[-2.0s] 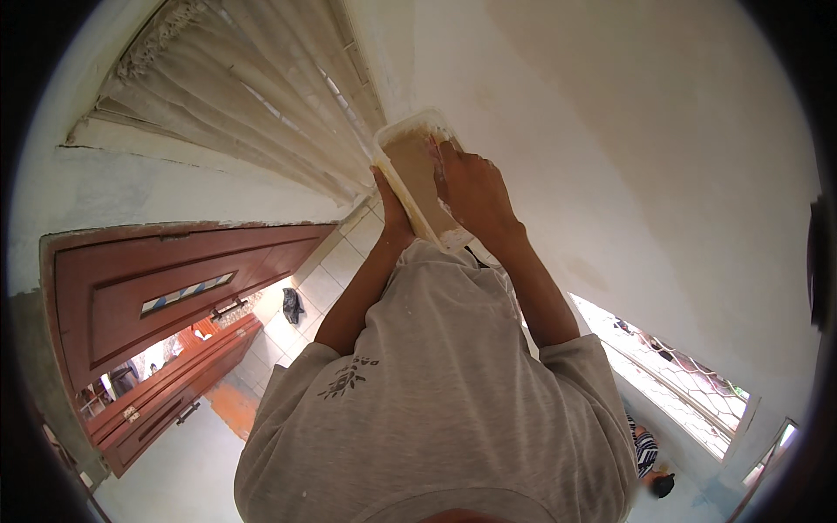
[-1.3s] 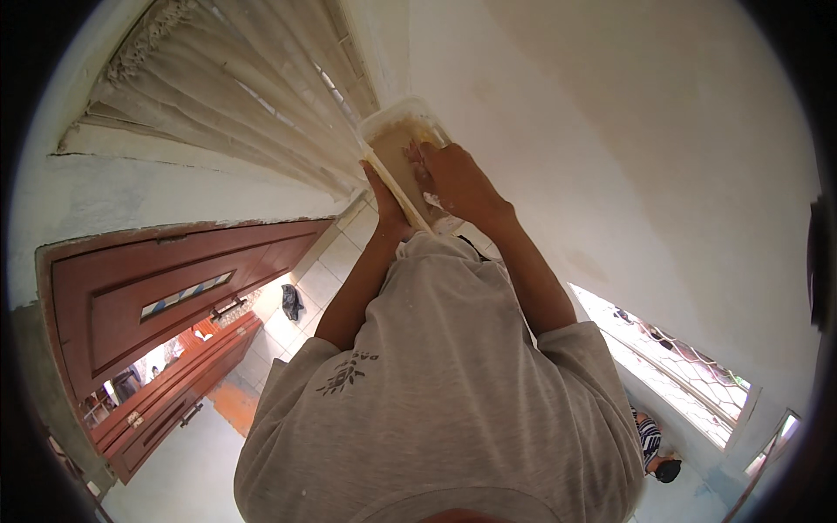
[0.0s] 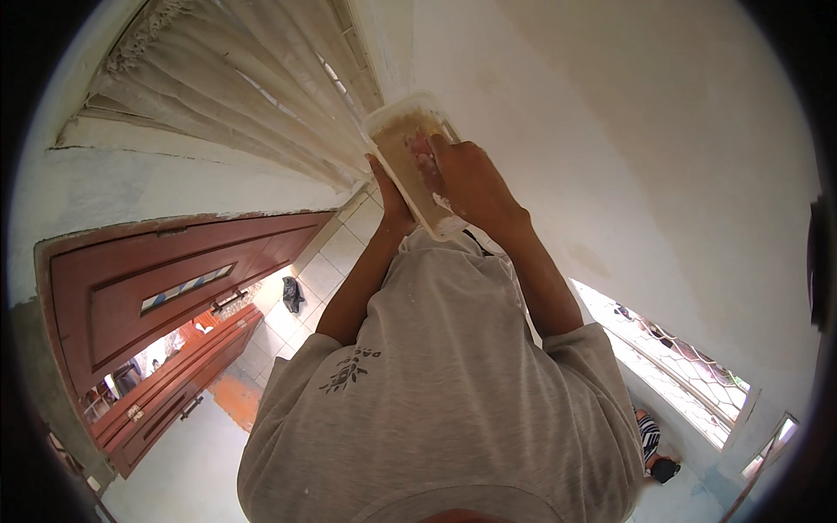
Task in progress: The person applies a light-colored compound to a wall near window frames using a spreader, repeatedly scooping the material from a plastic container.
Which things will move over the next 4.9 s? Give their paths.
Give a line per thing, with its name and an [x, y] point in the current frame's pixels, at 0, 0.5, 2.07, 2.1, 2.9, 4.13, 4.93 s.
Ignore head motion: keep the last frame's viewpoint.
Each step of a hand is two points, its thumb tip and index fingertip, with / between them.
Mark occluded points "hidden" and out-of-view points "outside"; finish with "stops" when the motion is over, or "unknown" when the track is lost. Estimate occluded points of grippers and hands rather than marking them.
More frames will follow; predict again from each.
rectangular plastic container of compound: [417, 165] [417, 162] [447, 148] [447, 148] [447, 146] [469, 210] [469, 205]
red plastic spreader: [424, 160] [433, 166] [422, 179] [421, 179] [414, 190] [463, 162] [454, 122]
left hand: [364, 157]/[411, 136] [367, 160]/[416, 138] [384, 150]/[431, 143] [384, 149]/[431, 142] [389, 156]/[442, 157] [429, 150]/[467, 163] [439, 158]/[468, 168]
right hand: [435, 171]/[436, 152] [435, 169]/[446, 159] [436, 208]/[435, 189] [435, 210]/[434, 191] [415, 228]/[431, 216] [458, 145]/[460, 132] [469, 93]/[470, 93]

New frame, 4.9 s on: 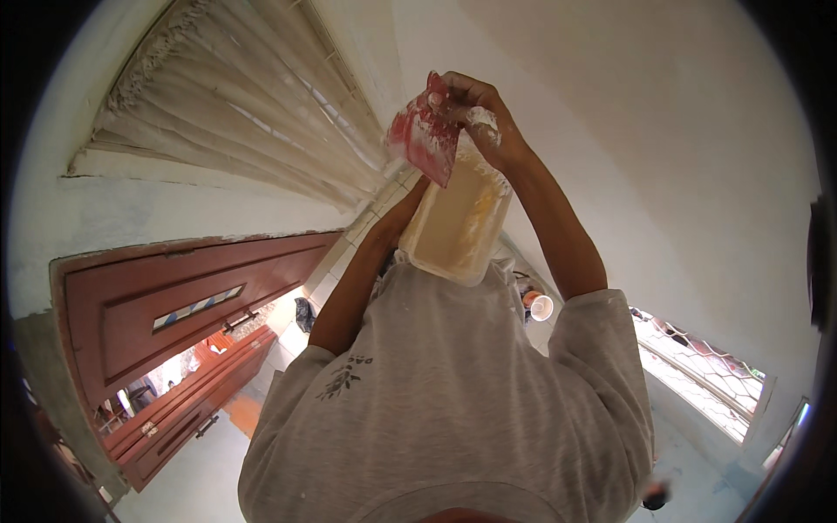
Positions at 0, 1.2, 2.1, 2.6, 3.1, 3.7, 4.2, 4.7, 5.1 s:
rectangular plastic container of compound: [456, 214] [424, 192] [428, 198] [430, 199] [432, 198] [426, 190] [415, 180] [431, 185] [428, 181]
red plastic spreader: [424, 135] [420, 187] [437, 194] [440, 196] [442, 198] [453, 165] [431, 171] [435, 150] [432, 163]
left hand: [423, 171]/[453, 179] [387, 154]/[437, 155] [382, 164]/[416, 165] [385, 165]/[420, 170] [386, 166]/[421, 172] [379, 165]/[416, 163] [371, 162]/[410, 155] [384, 155]/[423, 154] [383, 154]/[425, 154]
right hand: [434, 106]/[436, 106] [436, 170]/[451, 168] [455, 170]/[452, 176] [460, 174]/[457, 176] [464, 178]/[459, 178] [463, 162]/[469, 158] [434, 162]/[445, 161] [453, 139]/[463, 142] [451, 158]/[463, 161]

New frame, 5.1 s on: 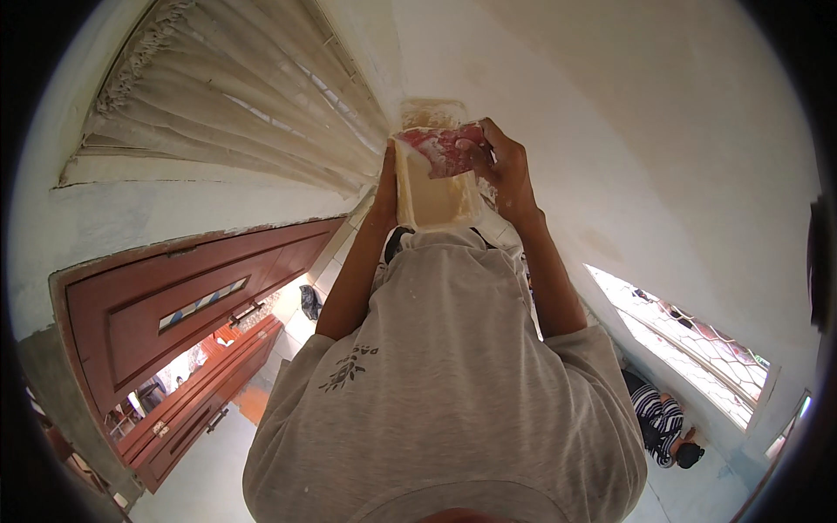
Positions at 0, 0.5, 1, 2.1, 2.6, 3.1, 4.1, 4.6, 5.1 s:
rectangular plastic container of compound: [435, 166] [424, 159] [419, 158] [419, 152] [382, 145] [342, 155] [311, 179] [300, 193] [288, 207]
red plastic spreader: [442, 149] [451, 148] [442, 152] [442, 146] [454, 107] hidden hidden hidden hidden
left hand: [388, 139]/[431, 138] [379, 144]/[421, 137] [372, 150]/[409, 139] [367, 145]/[407, 130] [347, 143]/[380, 113] [307, 173]/[332, 142] [278, 211]/[292, 173] unknown
right hand: [461, 143]/[474, 146] [463, 141]/[472, 141] [443, 153]/[453, 146] [454, 148]/[461, 143] [481, 112]/[454, 94] unknown

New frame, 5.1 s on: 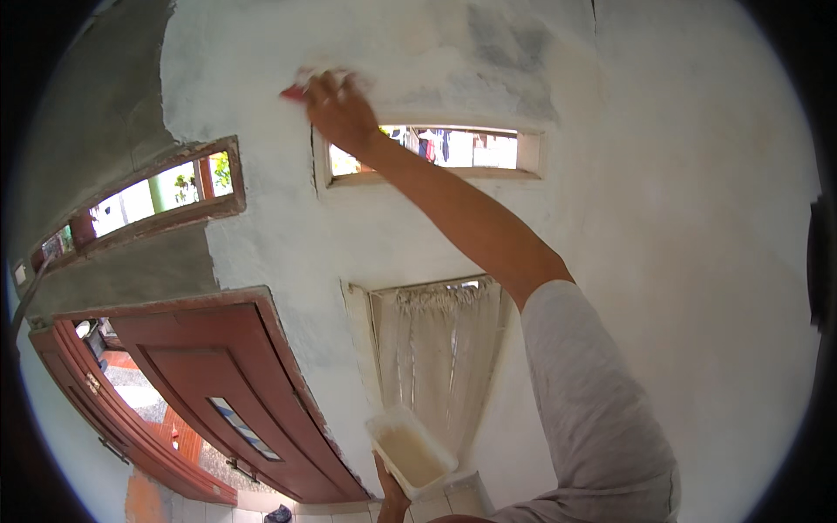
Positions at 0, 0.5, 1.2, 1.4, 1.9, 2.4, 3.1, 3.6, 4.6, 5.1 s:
rectangular plastic container of compound: [411, 452] [429, 465] [484, 503] [491, 503] [503, 505] [512, 506] [494, 485] [496, 487] [492, 487] [490, 473]
red plastic spreader: [311, 88] [449, 403] [503, 486] [511, 485] [510, 476] [540, 450] [545, 459] [512, 468] [540, 463] [518, 467]
left hand: [376, 454]/[400, 440] [391, 456]/[419, 446] [469, 464]/[487, 474] [480, 462]/[493, 474] [500, 465]/[507, 476] [511, 468]/[518, 477] [491, 484]/[501, 481] [482, 458]/[508, 466] [464, 462]/[489, 468] [461, 458]/[486, 457]
right hand: [320, 99]/[315, 89] [472, 394]/[463, 394] [528, 487]/[519, 478] [529, 482]/[525, 472] [530, 468]/[528, 460] [550, 447]/[553, 437] [564, 454]/[564, 450] [531, 467]/[530, 465] [557, 461]/[555, 459] [524, 471]/[530, 468]

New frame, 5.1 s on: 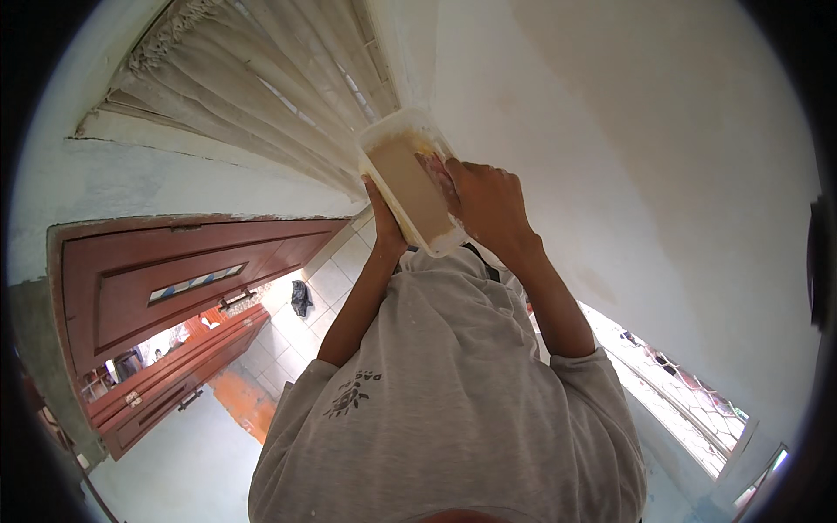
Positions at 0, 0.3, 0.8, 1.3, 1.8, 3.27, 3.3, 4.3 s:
rectangular plastic container of compound: [413, 182] [416, 185] [416, 191] [421, 192] [428, 194] [438, 180] [439, 179] [447, 177]
red plastic spreader: [438, 178] [424, 170] [428, 176] [450, 168] [457, 178] [452, 176] [448, 180] [470, 177]
left hand: [363, 179]/[400, 159] [362, 178]/[398, 154] [361, 187]/[401, 161] [365, 186]/[405, 159] [371, 182]/[408, 164] [392, 167]/[428, 152] [391, 167]/[429, 152] [397, 162]/[436, 156]
right hand: [448, 183]/[457, 175] [432, 177]/[434, 157] [432, 180]/[445, 173] [461, 179]/[479, 182] [461, 191]/[470, 182] [445, 183]/[451, 170] [442, 181]/[449, 170] [478, 203]/[485, 188]

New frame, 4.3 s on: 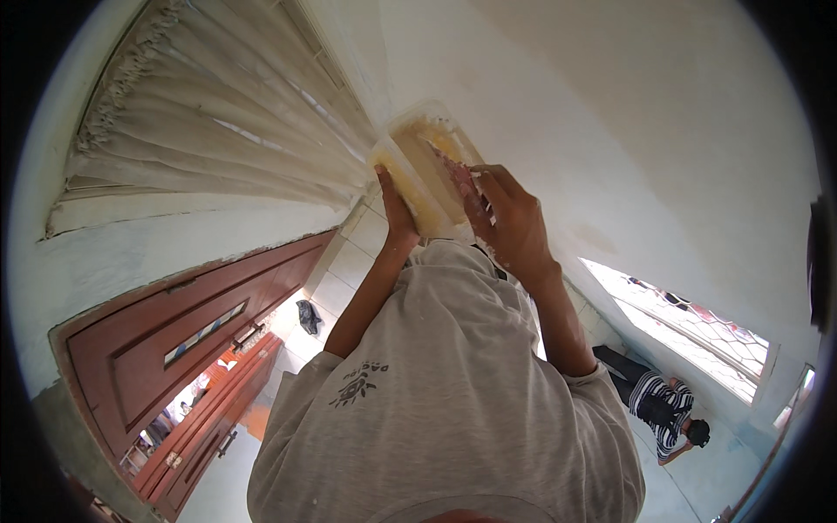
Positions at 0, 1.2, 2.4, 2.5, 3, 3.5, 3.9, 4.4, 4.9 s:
rectangular plastic container of compound: [428, 173] [442, 161] [468, 228] [473, 225] [481, 216] [489, 207] [468, 193] [448, 174] [447, 190]
red plastic spreader: [454, 173] [418, 207] [483, 188] [482, 183] [489, 160] [479, 117] [521, 99] [487, 173] [461, 193]
left hand: [374, 170]/[412, 153] [380, 194]/[419, 190] [447, 169]/[479, 173] [449, 170]/[480, 175] [450, 172]/[478, 180] [451, 164]/[482, 167] [435, 163]/[467, 160] [418, 152]/[455, 142] [400, 167]/[442, 152]
right hand: [467, 197]/[472, 181] [434, 251]/[427, 241] [484, 174]/[481, 159] [480, 174]/[478, 161] [488, 125]/[488, 125] [504, 85]/[488, 81] [562, 82]/[541, 74] [507, 154]/[507, 141] [474, 168]/[473, 157]

